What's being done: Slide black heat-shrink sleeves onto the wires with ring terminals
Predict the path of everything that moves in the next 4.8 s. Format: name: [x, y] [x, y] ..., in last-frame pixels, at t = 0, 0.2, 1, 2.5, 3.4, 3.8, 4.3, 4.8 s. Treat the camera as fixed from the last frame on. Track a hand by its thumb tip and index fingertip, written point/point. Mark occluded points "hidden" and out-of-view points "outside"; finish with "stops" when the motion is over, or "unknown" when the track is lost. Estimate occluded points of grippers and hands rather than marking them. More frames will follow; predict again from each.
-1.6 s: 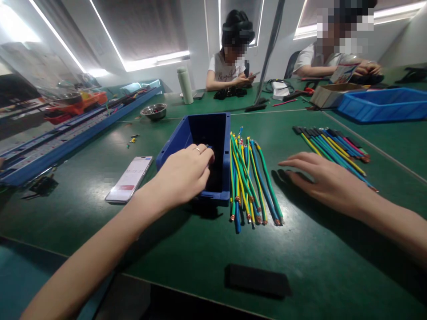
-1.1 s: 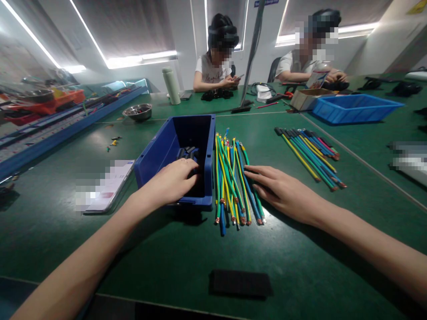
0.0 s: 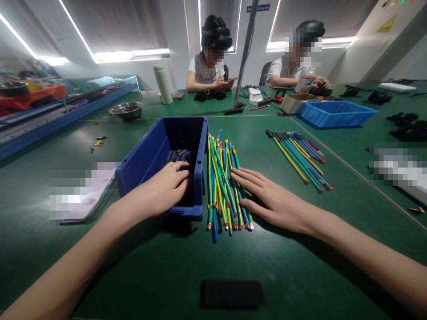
blue wire with ring terminal: [238, 188] [238, 188] [238, 188] [238, 188] [238, 188] [238, 188] [241, 189] [246, 205]
left hand: [188, 180]/[194, 184] [189, 181]/[195, 183] [190, 186]/[196, 193] [192, 179]/[192, 183] stops
right hand: [242, 203]/[229, 176] [244, 205]/[232, 174] [250, 245]/[230, 183] [247, 191]/[238, 178] [244, 196]/[233, 181] [243, 197]/[232, 181] [240, 202]/[235, 183] [243, 200]/[238, 198]

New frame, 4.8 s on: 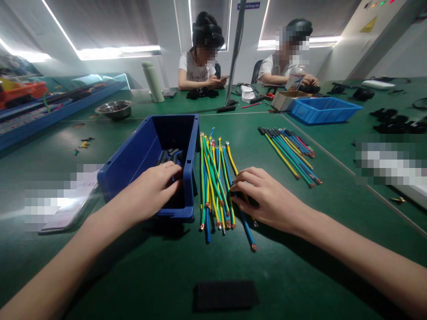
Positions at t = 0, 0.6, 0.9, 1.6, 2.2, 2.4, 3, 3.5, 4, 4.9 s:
blue wire with ring terminal: [238, 204] [244, 221] [246, 221] [259, 187] [243, 188] [241, 187] [257, 177] [271, 162] [266, 181] [256, 219]
black heat-shrink sleeve: hidden hidden hidden hidden hidden hidden [241, 247] [224, 230] [217, 229] [209, 230]
yellow-green wire with silver tip: [240, 182] [240, 182] [240, 182] [240, 182] [229, 185] stops
left hand: [183, 180]/[185, 184] [182, 179]/[185, 184] [183, 179]/[185, 185] [181, 180]/[184, 184] [180, 178]/[184, 183] [180, 178]/[186, 181] [242, 259]/[251, 235] [227, 240]/[234, 223] [220, 233]/[227, 219] [219, 232]/[225, 227]
right hand: [235, 198]/[231, 196] [238, 204]/[237, 205] [240, 200]/[230, 195] [254, 177]/[247, 175] [234, 185]/[228, 176] [235, 185]/[228, 173] [253, 171]/[246, 159] [271, 168]/[257, 155] unknown

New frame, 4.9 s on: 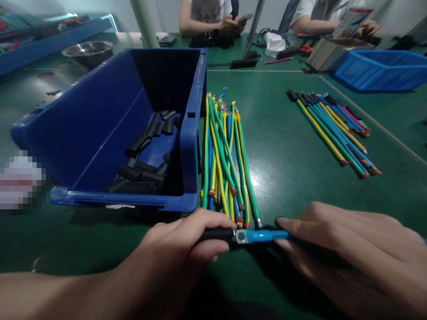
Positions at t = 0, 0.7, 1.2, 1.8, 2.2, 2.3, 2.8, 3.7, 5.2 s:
blue wire with ring terminal: [317, 239] [320, 240] [310, 227] [313, 219] [314, 225] [316, 227] [314, 233] [321, 230] [333, 235]
black heat-shrink sleeve: [217, 235] [223, 244] [224, 250] [219, 229] [218, 231] [220, 232] [229, 242] [247, 227] [259, 235]
left hand: [233, 241]/[242, 231] [215, 262]/[236, 234] [210, 276]/[226, 235] [207, 247]/[224, 215] [204, 255]/[216, 215] [206, 254]/[222, 219] [217, 255]/[238, 246] [209, 240]/[236, 219] [208, 251]/[233, 225]
right hand: [290, 233]/[287, 239] [286, 234]/[288, 241] [283, 226]/[283, 226] [286, 218]/[280, 218] [283, 223]/[279, 223] [283, 225]/[276, 225] [274, 239]/[262, 236] [284, 229]/[274, 227] [282, 238]/[265, 227]

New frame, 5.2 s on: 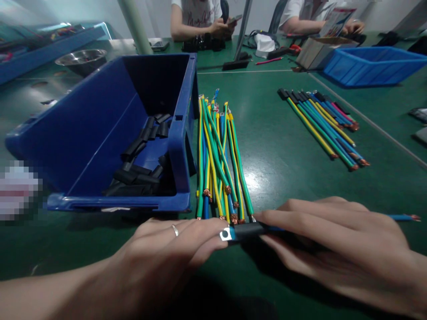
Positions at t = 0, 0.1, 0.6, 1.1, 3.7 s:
black heat-shrink sleeve: [250, 231] [248, 232] [244, 233] [246, 235] [249, 246]
left hand: [202, 250]/[225, 223] [204, 256]/[228, 232] [204, 253]/[232, 235] [207, 257]/[229, 235] unknown
right hand: [271, 232]/[255, 223] [270, 232]/[253, 220] [269, 236]/[249, 220] [270, 236]/[249, 218] [257, 249]/[247, 250]

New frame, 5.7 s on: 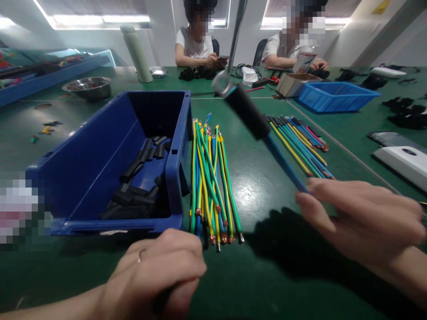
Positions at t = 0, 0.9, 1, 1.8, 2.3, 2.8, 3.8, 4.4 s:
blue wire with ring terminal: [288, 169] [269, 204] [269, 206] [253, 182] [254, 168] [256, 162] [279, 152] [281, 142]
black heat-shrink sleeve: [247, 112] [247, 148] [246, 149] [242, 131] [243, 122] [242, 117] [264, 115] [262, 113]
right hand: [290, 194]/[300, 217] [282, 295]/[292, 275] outside/[293, 282] [258, 223]/[255, 211] [257, 195]/[252, 183] [262, 182]/[254, 181] [283, 177]/[279, 182] [289, 165]/[298, 179]

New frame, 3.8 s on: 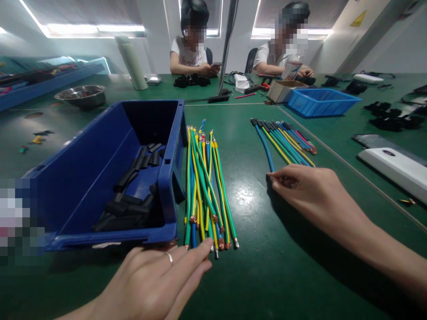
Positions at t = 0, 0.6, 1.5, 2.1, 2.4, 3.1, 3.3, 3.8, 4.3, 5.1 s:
blue wire with ring terminal: [269, 157] [271, 148] stops
left hand: [200, 261]/[210, 244] [198, 263]/[210, 242] [207, 264]/[216, 237] [202, 264]/[216, 240] [201, 265]/[215, 243] [196, 268]/[216, 243] [196, 270]/[216, 243] [195, 269]/[217, 244] [196, 270]/[220, 244] [196, 269]/[222, 244]
right hand: [274, 180]/[271, 186] [280, 169]/[289, 182] [236, 247]/[218, 212] [236, 257]/[222, 223] [236, 265]/[216, 220] [240, 257]/[219, 236] [238, 257]/[215, 226] [237, 253]/[217, 228] [238, 255]/[217, 221] [240, 252]/[215, 221]

